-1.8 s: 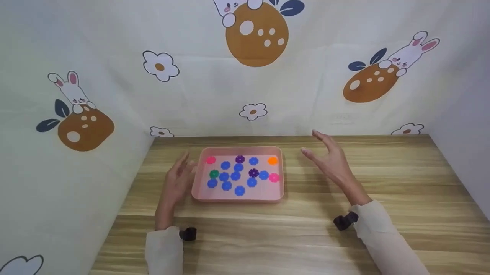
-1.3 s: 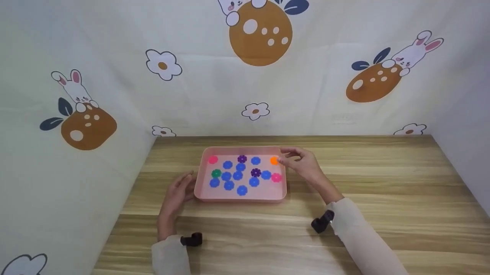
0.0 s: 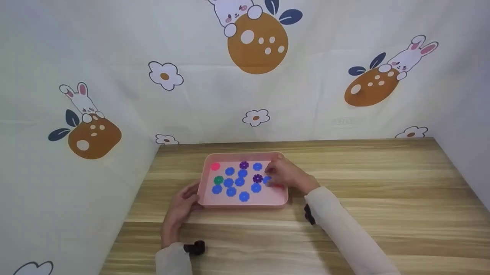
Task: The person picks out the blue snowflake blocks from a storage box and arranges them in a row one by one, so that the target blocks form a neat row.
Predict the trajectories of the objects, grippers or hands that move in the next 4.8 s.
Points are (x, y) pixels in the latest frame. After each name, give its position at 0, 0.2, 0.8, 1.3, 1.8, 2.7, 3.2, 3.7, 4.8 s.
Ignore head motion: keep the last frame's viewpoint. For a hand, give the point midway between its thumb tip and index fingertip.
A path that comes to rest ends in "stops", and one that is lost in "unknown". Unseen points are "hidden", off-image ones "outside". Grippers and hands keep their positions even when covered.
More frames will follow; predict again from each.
blue snowflake block: (267, 180) (267, 180) (267, 180) (266, 180) (265, 176) (294, 164) (300, 171) stops
right hand: (262, 181) (262, 180) (262, 182) (263, 183) (262, 179) (292, 168) (299, 175) (295, 172) (251, 181)

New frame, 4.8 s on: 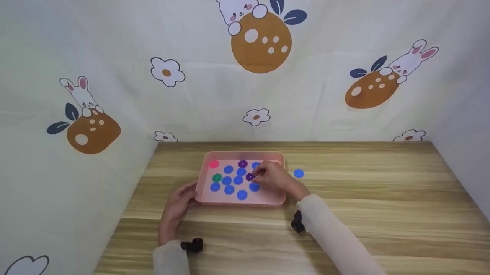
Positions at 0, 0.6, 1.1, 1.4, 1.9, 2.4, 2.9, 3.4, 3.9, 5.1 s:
blue snowflake block: (254, 187) (254, 186) (253, 186) (254, 187) (254, 187) (253, 183) (273, 169) (305, 160) (309, 173) (309, 174)
right hand: (249, 180) (250, 187) (250, 188) (253, 190) (250, 190) (250, 186) (271, 173) (302, 164) (308, 176) (255, 175)

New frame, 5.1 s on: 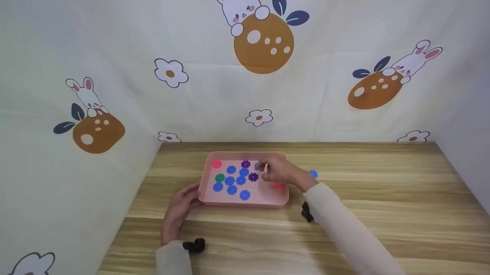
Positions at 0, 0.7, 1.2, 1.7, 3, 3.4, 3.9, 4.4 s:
blue snowflake block: (245, 195) (245, 195) (243, 197) (245, 192) (285, 170) (308, 168) (321, 173) (323, 176)
right hand: (257, 175) (242, 191) (241, 196) (243, 194) (285, 173) (309, 171) (323, 176) (323, 176)

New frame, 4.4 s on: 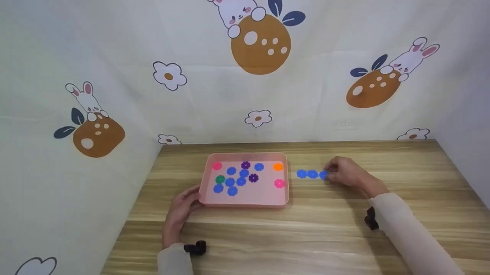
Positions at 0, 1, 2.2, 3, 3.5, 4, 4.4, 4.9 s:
right hand: (323, 175) (264, 162) (254, 169) (254, 171) stops

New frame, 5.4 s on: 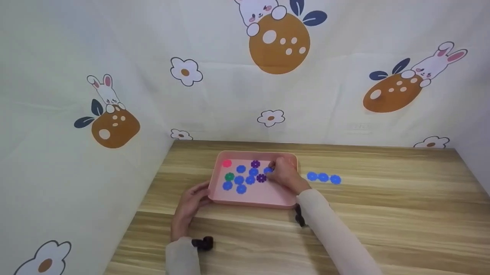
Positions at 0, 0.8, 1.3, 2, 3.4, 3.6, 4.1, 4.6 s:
blue snowflake block: (268, 170) (266, 172) (267, 172) (279, 165) (345, 174) (348, 178) (344, 178) (344, 179)
right hand: (264, 174) (262, 175) (264, 176) (276, 169) (343, 178) (345, 182) (341, 182) (322, 165)

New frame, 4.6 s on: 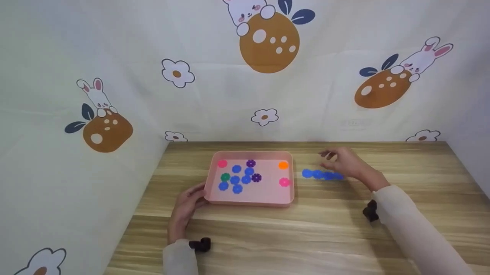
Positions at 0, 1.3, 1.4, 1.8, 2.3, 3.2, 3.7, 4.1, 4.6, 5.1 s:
blue snowflake block: (237, 189) (237, 189) (237, 189) (237, 189) (236, 189) (240, 187) (254, 180) (271, 176) (302, 166) (338, 164)
right hand: (316, 162) (242, 183) (239, 185) (232, 191) (232, 191) (235, 189) (248, 183) (268, 179) (301, 170) (335, 168)

